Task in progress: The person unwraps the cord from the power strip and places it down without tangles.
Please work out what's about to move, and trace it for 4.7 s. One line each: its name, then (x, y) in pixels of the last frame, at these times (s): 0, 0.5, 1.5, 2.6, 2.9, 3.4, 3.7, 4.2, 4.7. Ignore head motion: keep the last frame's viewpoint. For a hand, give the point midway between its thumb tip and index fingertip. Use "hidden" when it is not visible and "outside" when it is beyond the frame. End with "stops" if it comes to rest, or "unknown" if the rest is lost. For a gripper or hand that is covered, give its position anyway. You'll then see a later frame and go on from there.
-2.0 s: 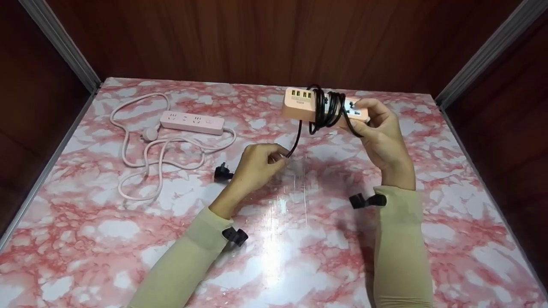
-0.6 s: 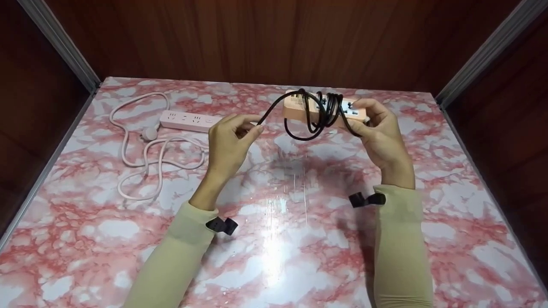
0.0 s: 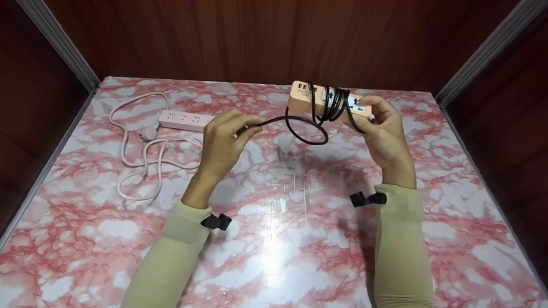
left hand: (267, 122) (263, 150) (250, 203) (274, 174) (299, 165) (320, 158) (322, 157) (326, 165) (321, 166)

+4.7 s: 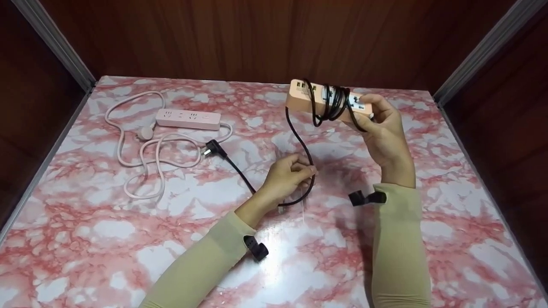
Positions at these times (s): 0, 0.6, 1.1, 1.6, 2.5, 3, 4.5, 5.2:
left hand: (318, 166) (291, 145) (269, 117) (260, 123) (258, 173) (257, 173) (277, 124) (272, 102)

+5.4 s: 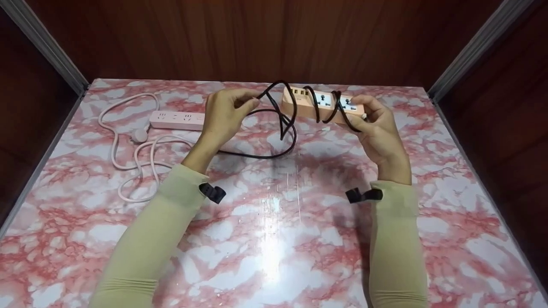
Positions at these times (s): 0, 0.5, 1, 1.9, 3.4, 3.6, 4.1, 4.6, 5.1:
orange power strip with black cord: (323, 105) (326, 101) (331, 96) (332, 95) (328, 97) (327, 97) (326, 98) (325, 99) (326, 103)
left hand: (265, 95) (275, 92) (269, 136) (238, 164) (262, 124) (270, 121) (276, 124) stops
right hand: (351, 107) (354, 103) (360, 100) (360, 100) (357, 103) (356, 103) (355, 102) (355, 103) (356, 107)

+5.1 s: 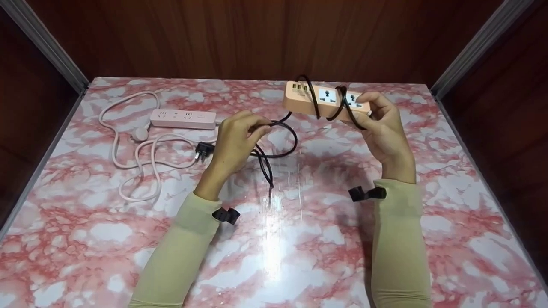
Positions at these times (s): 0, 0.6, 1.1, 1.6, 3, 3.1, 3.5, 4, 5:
orange power strip with black cord: (326, 101) (321, 114) (321, 113) (332, 97) stops
left hand: (275, 124) (269, 114) (268, 110) (281, 117) (261, 177) (264, 175) (280, 155) (299, 143) (296, 140)

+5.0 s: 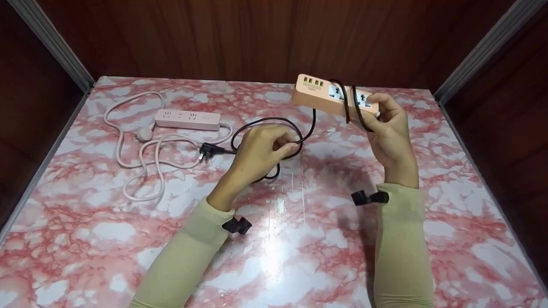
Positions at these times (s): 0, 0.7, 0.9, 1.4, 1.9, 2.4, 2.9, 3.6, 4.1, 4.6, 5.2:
orange power strip with black cord: (336, 98) (334, 103) (331, 107) (326, 117) (326, 114) (332, 103) (337, 99) (332, 101) stops
left hand: (301, 142) (285, 126) (281, 122) (272, 112) (273, 108) (283, 124) (283, 161) (281, 202) (290, 185) (297, 143) (306, 141)
right hand: (366, 104) (364, 108) (362, 112) (356, 116) (354, 115) (359, 107) (363, 105) (359, 107) stops

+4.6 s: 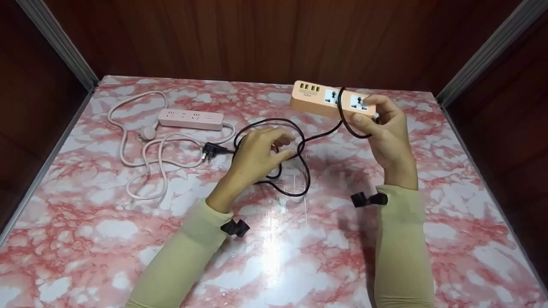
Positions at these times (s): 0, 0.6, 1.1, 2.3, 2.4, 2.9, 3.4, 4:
orange power strip with black cord: (333, 102) (331, 102) (330, 103) (329, 107) (328, 109) (325, 119) (323, 122) (327, 116)
left hand: (299, 144) (309, 141) (312, 151) (298, 140) (296, 138) (280, 121) (272, 110) (277, 110)
right hand: (361, 107) (359, 108) (358, 108) (359, 111) (358, 112) (355, 119) (351, 121) (354, 116)

